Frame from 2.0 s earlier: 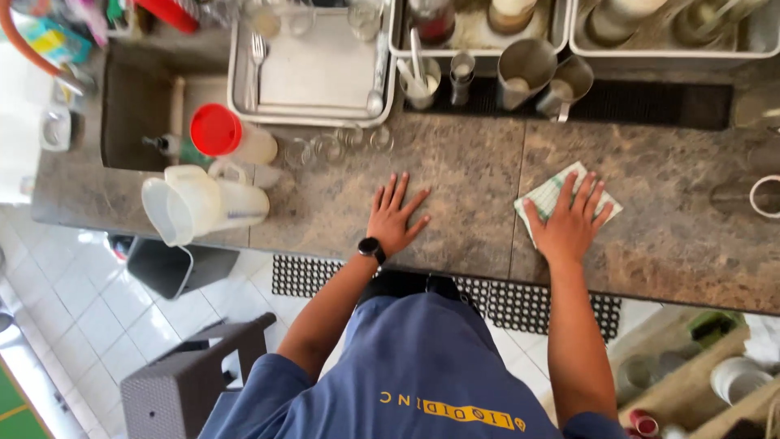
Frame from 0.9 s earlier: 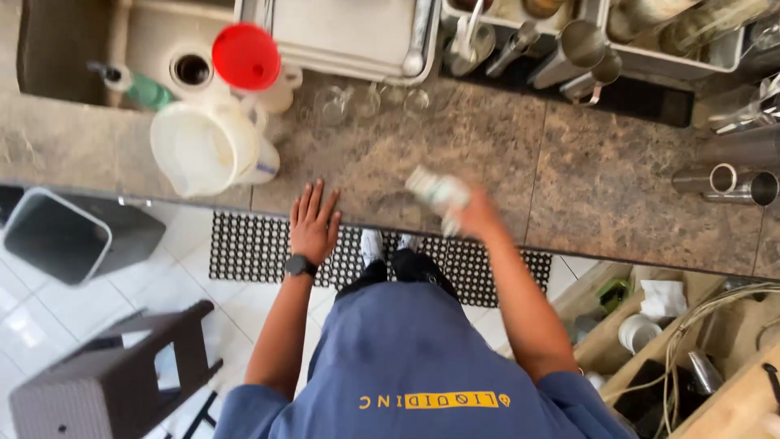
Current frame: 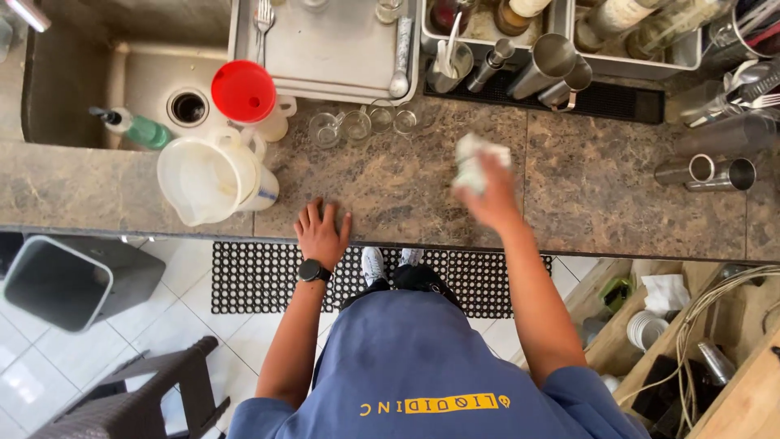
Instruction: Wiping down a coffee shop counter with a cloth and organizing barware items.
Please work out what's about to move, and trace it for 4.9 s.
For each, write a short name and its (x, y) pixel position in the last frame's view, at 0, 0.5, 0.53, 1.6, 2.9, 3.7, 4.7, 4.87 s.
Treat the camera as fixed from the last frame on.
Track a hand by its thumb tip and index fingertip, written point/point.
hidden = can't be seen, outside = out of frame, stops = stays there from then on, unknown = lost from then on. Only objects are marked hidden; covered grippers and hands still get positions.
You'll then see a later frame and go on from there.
white and green checked cloth: (480, 163) (500, 171) (506, 169) (445, 189) (508, 191) stops
small steel cup with bright rim: (687, 169) (687, 169) (687, 169) (687, 169) (715, 168) (638, 82) (660, 84) (660, 84)
dark steel shaker tin: (726, 176) (726, 176) (726, 176) (726, 176) (726, 176) (726, 176) (730, 179) (694, 168)
left hand: (351, 214)/(337, 208) (355, 207)/(345, 191) (355, 207)/(344, 191) (357, 210)/(350, 186) (513, 196)/(511, 172) (522, 193)/(519, 169) stops
right hand: (458, 187)/(474, 152) (472, 170)/(493, 146) (475, 169)/(498, 145) (422, 202)/(432, 170) (695, 171)/(739, 166) (623, 98)/(652, 67) (723, 170)/(774, 174) (687, 164)/(730, 154)

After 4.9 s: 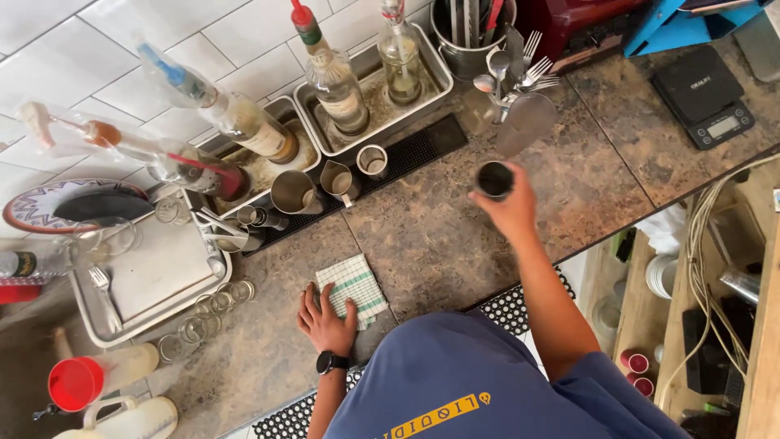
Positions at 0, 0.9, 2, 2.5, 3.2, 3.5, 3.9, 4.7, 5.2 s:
dark steel shaker tin: (495, 180) (409, 143) (408, 145) (408, 145) (408, 145) (408, 145) (408, 145) (439, 126) (452, 123)
small clear glass: (480, 118) (480, 118) (480, 118) (480, 118) (480, 118) (503, 129) (501, 150) (495, 155) (495, 155)
right hand: (469, 195)/(504, 162) (412, 164)/(435, 110) (477, 141)/(490, 117) (511, 138)/(566, 109) (482, 132)/(493, 113) (490, 127)/(501, 119) (489, 148)/(497, 142) (423, 146)/(448, 107) (431, 149)/(464, 101)

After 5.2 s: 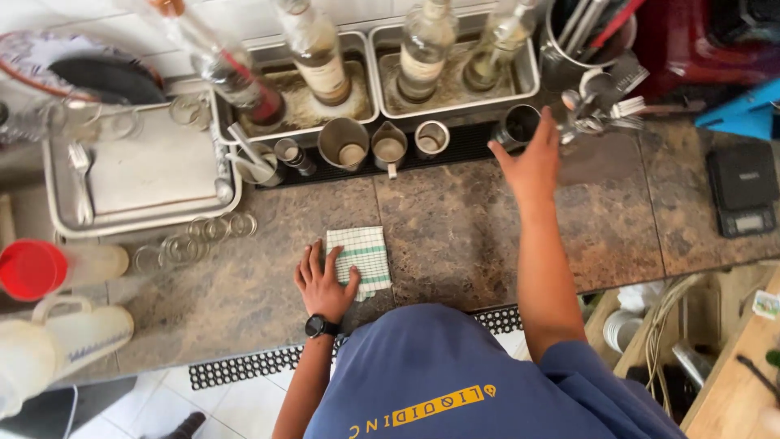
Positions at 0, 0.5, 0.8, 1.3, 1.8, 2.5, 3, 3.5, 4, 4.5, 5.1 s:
small steel cup with bright rim: (430, 139) (430, 139) (430, 139) (430, 139) (430, 139) (430, 139) (430, 139) (430, 139) (430, 139) (412, 142) (410, 140)
large steel cup: (345, 144) (345, 144) (345, 144) (345, 144) (345, 144) (341, 142) (319, 144) stops
small steel pitcher with handle: (389, 146) (389, 146) (389, 146) (389, 146) (389, 146) (389, 146) (389, 146) (388, 140) (369, 142) stops
left hand: (354, 268)/(342, 248) (314, 206)/(291, 187) (303, 167)/(274, 122) (295, 161)/(266, 121) (294, 158)/(267, 121) (351, 170)/(342, 112) (329, 170)/(319, 116) (405, 159)/(391, 114) (380, 162)/(382, 127) (381, 160)/(378, 125) (411, 168)/(412, 124)
right hand: (491, 146)/(546, 109) (403, 201)/(406, 176) (399, 224)/(400, 216) (408, 244)/(413, 223) (411, 244)/(416, 223) (410, 245)/(416, 224) (412, 244)/(417, 222) (413, 242)/(418, 221) (430, 211)/(439, 190) (401, 163)/(420, 135) (578, 160)/(666, 144)

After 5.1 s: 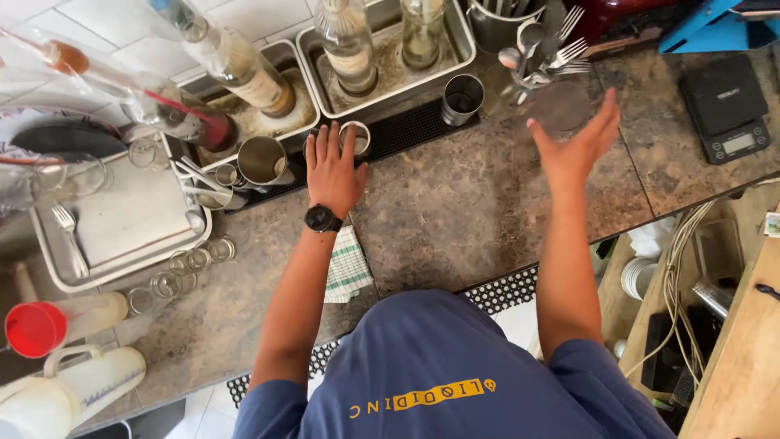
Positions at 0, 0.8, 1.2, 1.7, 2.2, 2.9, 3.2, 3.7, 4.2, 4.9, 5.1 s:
white and green checked cloth: (345, 263) (328, 268) (330, 266) (330, 268) (330, 265) (329, 264) (333, 264) (334, 262) (359, 241) stops
tall translucent plastic cup: (557, 111) (396, 122) (391, 115) stops
small clear glass: (511, 132) (511, 132) (511, 132) (509, 122) (433, 112) (428, 110) (427, 116) stops
left hand: (364, 166)/(351, 124) (372, 252)/(355, 228) (374, 249)/(357, 228) (375, 249)/(359, 227) (376, 248)/(359, 227) (376, 248)/(361, 228) (374, 246)/(359, 227) (296, 275)/(280, 262) (284, 293)/(269, 276) stops
right hand: (528, 122)/(608, 87) (379, 142)/(407, 90) (460, 110)/(482, 89) (492, 142)/(502, 140) (429, 129)/(435, 124) (429, 129)/(431, 122) (423, 138)/(431, 125) (331, 286)/(317, 259) (345, 169)/(347, 149) (322, 187)/(334, 182) (318, 186)/(329, 188)

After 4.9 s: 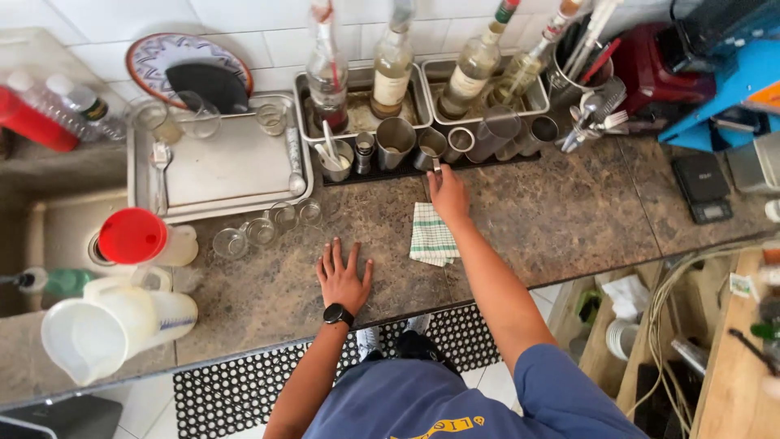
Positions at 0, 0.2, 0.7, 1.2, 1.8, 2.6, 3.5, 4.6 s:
white and green checked cloth: (434, 234) (434, 234) (442, 234) (493, 250) (501, 241) (534, 248) (570, 235) (568, 218)
left hand: (372, 263)/(359, 243) (372, 263)/(359, 243) (371, 259)/(358, 242) (371, 260)/(357, 242) (368, 259)/(357, 243) (373, 256)/(360, 233) (406, 237)/(392, 217) (412, 241)/(394, 221)
right hand: (429, 175)/(437, 175) (427, 173)/(433, 178) (409, 239)/(420, 212) (462, 245)/(481, 235) (477, 248)/(487, 225) (514, 250)/(535, 231) (565, 227)/(588, 217) (559, 207)/(582, 192)

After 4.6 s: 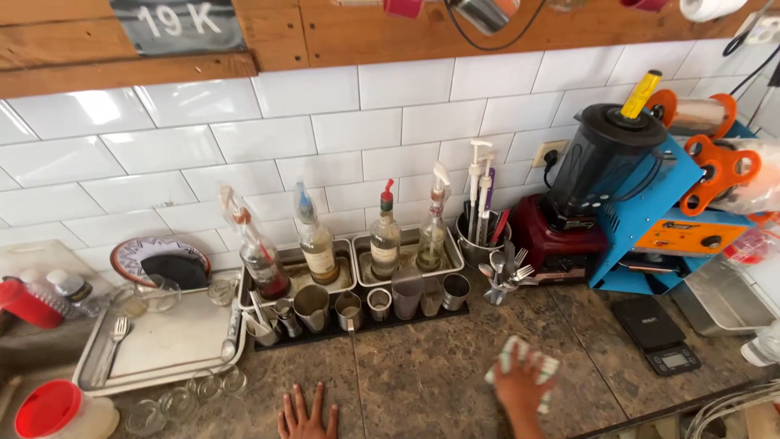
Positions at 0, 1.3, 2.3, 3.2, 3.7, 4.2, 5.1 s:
white and green checked cloth: (523, 372) (514, 405) (416, 405) (394, 418) (561, 382) (497, 411) (589, 375)
left hand: (337, 405)/(319, 382) (340, 408)/(322, 380) (334, 414)/(317, 387) (336, 416)/(317, 388) (336, 416)/(318, 388) (414, 399)/(401, 370) (418, 400)/(403, 371)
right hand: (497, 361)/(519, 342) (485, 384)/(513, 371) (397, 414)/(400, 392) (374, 436)/(383, 396) (528, 373)/(549, 357) (486, 434)/(479, 396) (559, 377)/(564, 355)

